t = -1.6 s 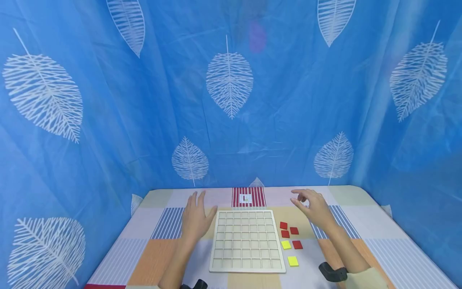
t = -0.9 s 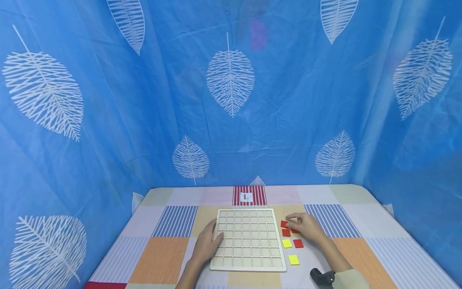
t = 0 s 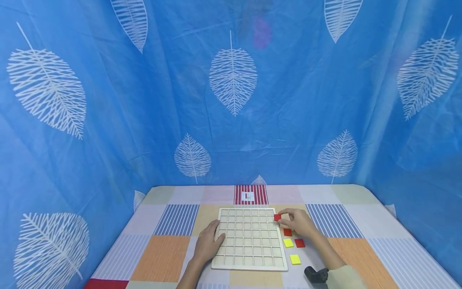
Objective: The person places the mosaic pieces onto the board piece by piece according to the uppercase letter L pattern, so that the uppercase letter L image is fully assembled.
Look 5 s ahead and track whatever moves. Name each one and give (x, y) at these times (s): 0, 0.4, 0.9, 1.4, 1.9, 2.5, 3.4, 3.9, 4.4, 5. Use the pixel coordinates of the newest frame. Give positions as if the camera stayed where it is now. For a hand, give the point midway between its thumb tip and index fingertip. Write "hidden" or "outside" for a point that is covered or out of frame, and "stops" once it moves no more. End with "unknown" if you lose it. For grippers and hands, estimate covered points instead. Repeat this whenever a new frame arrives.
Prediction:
red square tile: (277, 218) (254, 218) (240, 217) stops
red square tile: (297, 229) (297, 229) (297, 229) (297, 229) (297, 229) (297, 229) (294, 221) (261, 217) (243, 224) (239, 225)
right hand: (279, 219) (256, 218) (242, 218) (240, 219) (256, 216) (296, 220) (297, 223) (264, 218) (246, 226) (241, 226)

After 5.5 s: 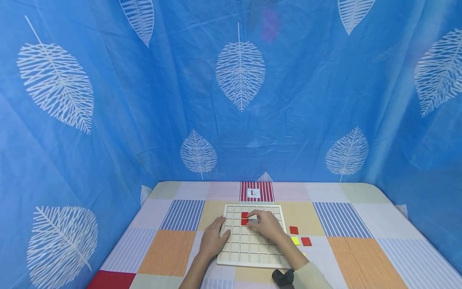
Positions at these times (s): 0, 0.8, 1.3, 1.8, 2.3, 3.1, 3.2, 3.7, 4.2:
red square tile: (294, 230) (294, 230) (294, 230) (291, 223) (262, 219) (245, 229) stops
right hand: (249, 221) (295, 224) (298, 232) (294, 225) (266, 221) (248, 231) (248, 231) (251, 229) (288, 226)

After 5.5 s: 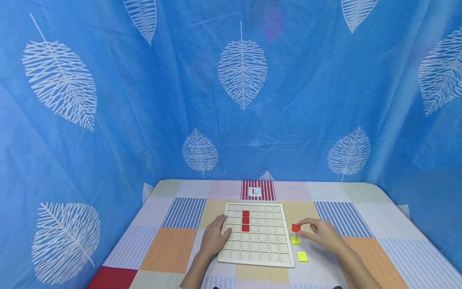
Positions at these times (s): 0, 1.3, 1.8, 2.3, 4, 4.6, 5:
red square tile: (296, 228) (245, 235) stops
yellow square tile: (295, 240) (295, 240) (295, 240) (295, 240) (295, 240) (293, 224) (272, 220)
right hand: (299, 231) (248, 237) (248, 237) (248, 237) (299, 241) (296, 227) (276, 222)

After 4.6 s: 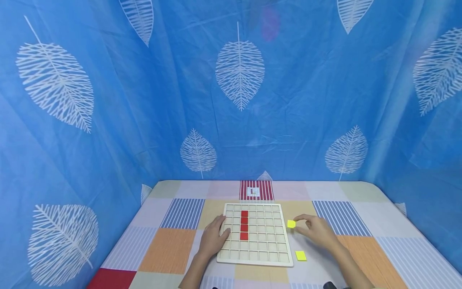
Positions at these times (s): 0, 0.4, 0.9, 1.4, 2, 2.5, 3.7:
yellow square tile: (291, 224) (271, 220) (256, 234) stops
right hand: (295, 226) (274, 222) (259, 235) (257, 238) (263, 237) (292, 246) unknown

